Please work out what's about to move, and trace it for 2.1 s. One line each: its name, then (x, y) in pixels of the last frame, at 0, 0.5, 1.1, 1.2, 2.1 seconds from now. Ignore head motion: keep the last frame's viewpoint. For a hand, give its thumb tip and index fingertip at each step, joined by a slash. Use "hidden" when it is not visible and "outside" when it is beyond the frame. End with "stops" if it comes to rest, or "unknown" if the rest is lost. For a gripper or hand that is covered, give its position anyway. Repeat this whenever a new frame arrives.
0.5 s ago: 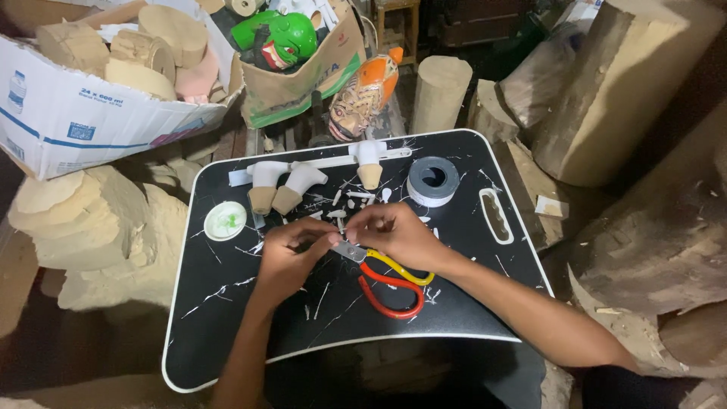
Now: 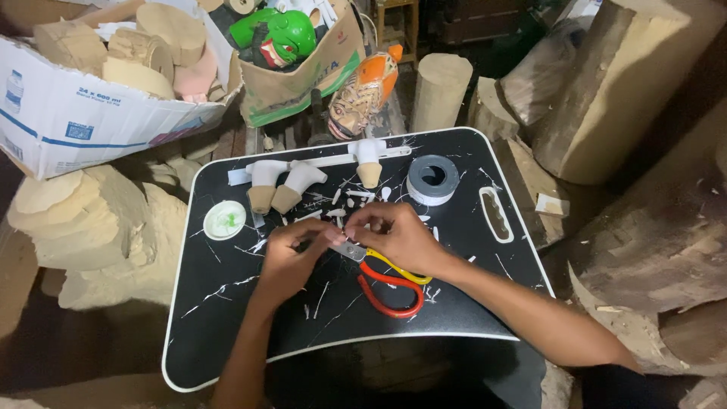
left hand: (338, 231)/(343, 230) (334, 236)/(344, 227) (337, 231)/(341, 227) (337, 232)/(341, 228) (350, 243)/(345, 222)

